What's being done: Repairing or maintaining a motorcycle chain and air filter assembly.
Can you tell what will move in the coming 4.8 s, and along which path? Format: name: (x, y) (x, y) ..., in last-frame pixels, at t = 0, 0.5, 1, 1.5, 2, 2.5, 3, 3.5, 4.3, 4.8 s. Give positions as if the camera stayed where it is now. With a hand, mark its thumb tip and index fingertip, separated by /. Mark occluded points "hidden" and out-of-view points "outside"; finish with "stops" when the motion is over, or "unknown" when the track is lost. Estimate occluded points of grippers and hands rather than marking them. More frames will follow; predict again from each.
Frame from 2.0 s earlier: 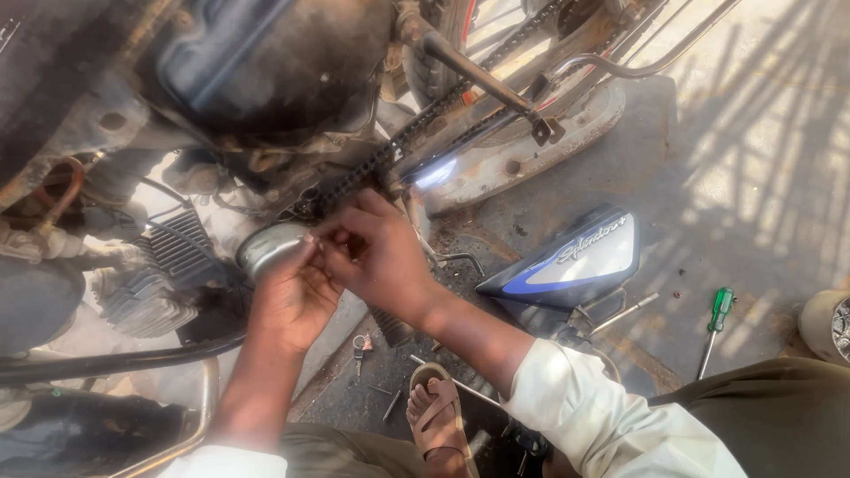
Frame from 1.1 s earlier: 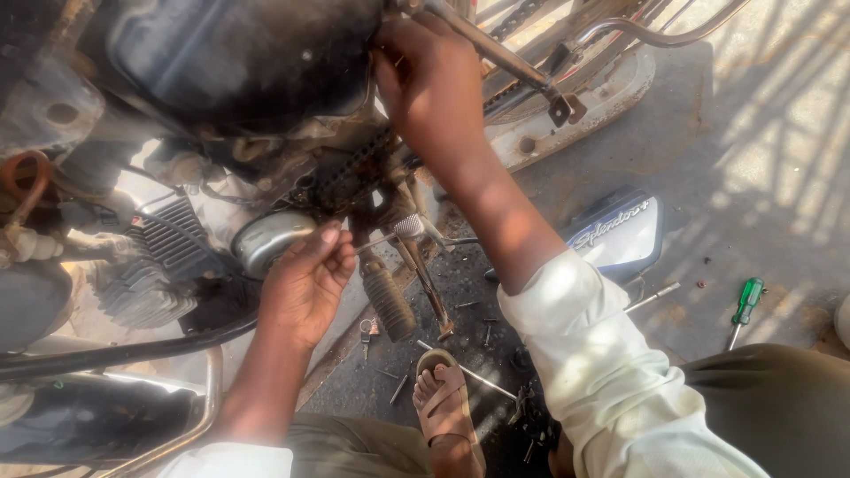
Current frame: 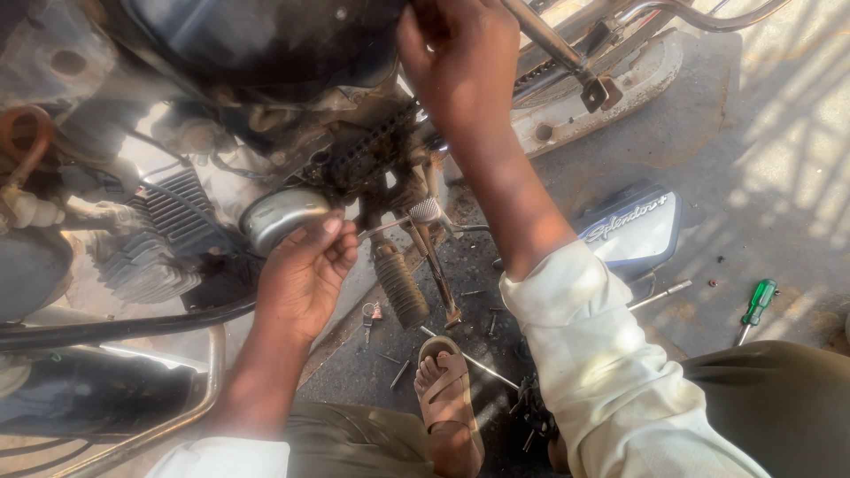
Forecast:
left hand: (336, 224)/(342, 219) (331, 223)/(337, 217) (320, 220)/(330, 214) (318, 223)/(327, 216) (317, 221)/(323, 213) (317, 220)/(323, 212) (301, 216)/(317, 210) (298, 224)/(312, 215) (313, 221)/(324, 213) (310, 222)/(322, 212)
right hand: (404, 10)/(416, 7) (408, 7)/outside (416, 8)/outside (410, 5)/outside outside outside (408, 1)/outside outside outside/(391, 1) outside

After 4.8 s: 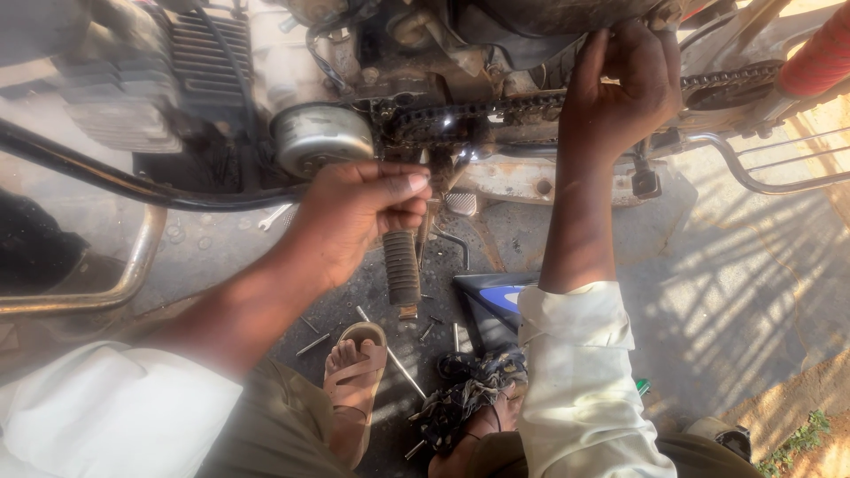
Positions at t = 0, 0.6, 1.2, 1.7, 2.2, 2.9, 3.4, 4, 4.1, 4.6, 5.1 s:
left hand: (415, 184)/(423, 180) (417, 164)/(417, 170) (420, 151)/(422, 193) (430, 153)/(425, 195) (401, 154)/(403, 194) (405, 139)/(401, 132) (433, 154)/(431, 147) (432, 149)/(435, 144) (428, 145)/(431, 131) (418, 154)/(429, 158) (470, 203)/(467, 201)
right hand: (609, 25)/(606, 30) (594, 75)/(591, 95) (454, 238)/(462, 256) (357, 355)/(355, 345) (350, 324)/(354, 299) (323, 358)/(309, 337) (461, 134)/(462, 128) (446, 146)/(453, 135) (444, 147)/(449, 136) (493, 116)/(498, 101) outside

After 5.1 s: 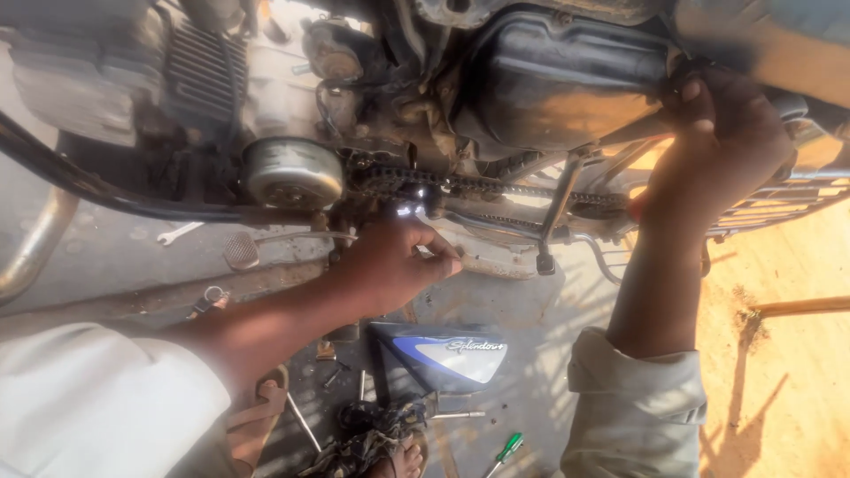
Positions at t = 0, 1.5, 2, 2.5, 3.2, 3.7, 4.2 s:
green-handled screwdriver: (502, 457) (502, 457) (502, 457) (502, 457) (502, 457) (578, 461) (791, 438)
left hand: (457, 268)/(449, 265) (451, 272)/(444, 274) (454, 275)/(446, 276) (469, 276)/(461, 275) (447, 279)/(447, 272) (460, 340)/(453, 336) (539, 355)/(537, 340)
right hand: (685, 87)/(690, 75) (686, 68)/(682, 63) (687, 69)/(683, 53) (683, 119)/(681, 125) (548, 456)/(551, 465) (533, 453)/(534, 455) (657, 419)/(666, 391)

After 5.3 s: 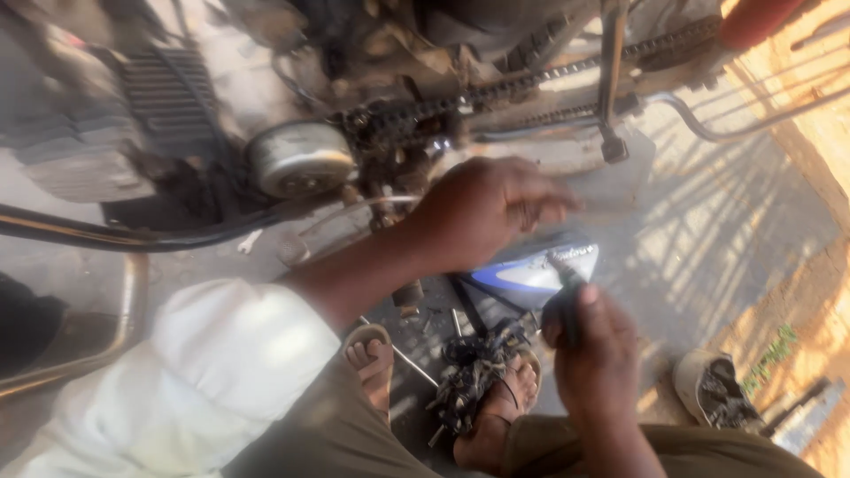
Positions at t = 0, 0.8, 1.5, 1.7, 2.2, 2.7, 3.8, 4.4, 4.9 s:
green-handled screwdriver: (568, 285) (567, 268) (531, 213) (542, 199) (524, 199) (519, 195) (517, 188) stops
left hand: (549, 190)/(564, 186) (562, 248)/(568, 257) (490, 113)/(472, 94) (513, 122)/(522, 127) (482, 92)/(498, 104) (475, 91)/(494, 96) (486, 93)/(489, 85) (489, 91)/(491, 84) (483, 89)/(496, 90)
right hand: (576, 291)/(553, 263) (600, 295)/(607, 266) (534, 240)/(547, 229) (535, 235)/(550, 214) (531, 273)/(539, 260) (525, 267)/(523, 257) (520, 274)/(535, 250) (523, 274)/(544, 247) (527, 271)/(542, 253)

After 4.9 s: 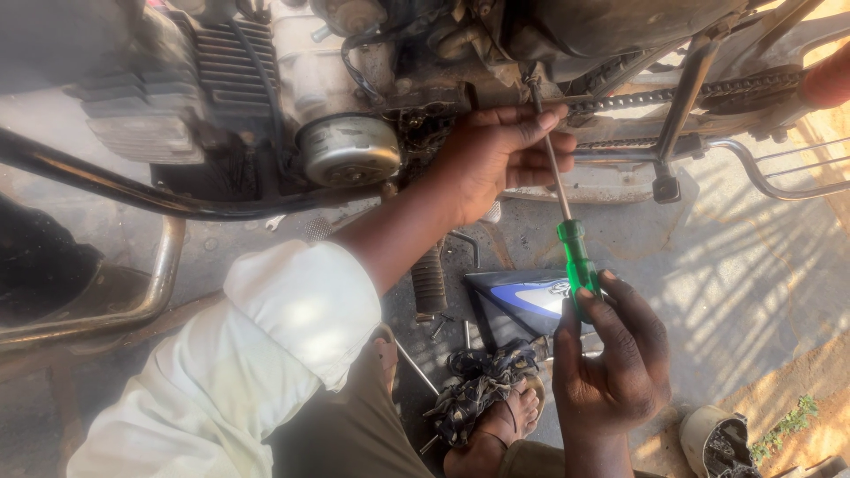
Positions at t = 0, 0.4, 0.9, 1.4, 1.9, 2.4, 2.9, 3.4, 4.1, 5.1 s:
left hand: (549, 118)/(561, 120) (547, 128)/(565, 119) (549, 126)/(563, 120) (551, 126)/(562, 120) (551, 127)/(560, 125) (543, 137)/(564, 136) (544, 136)/(559, 139) (547, 134)/(556, 141) (546, 144)/(569, 140) (547, 151)/(566, 148)

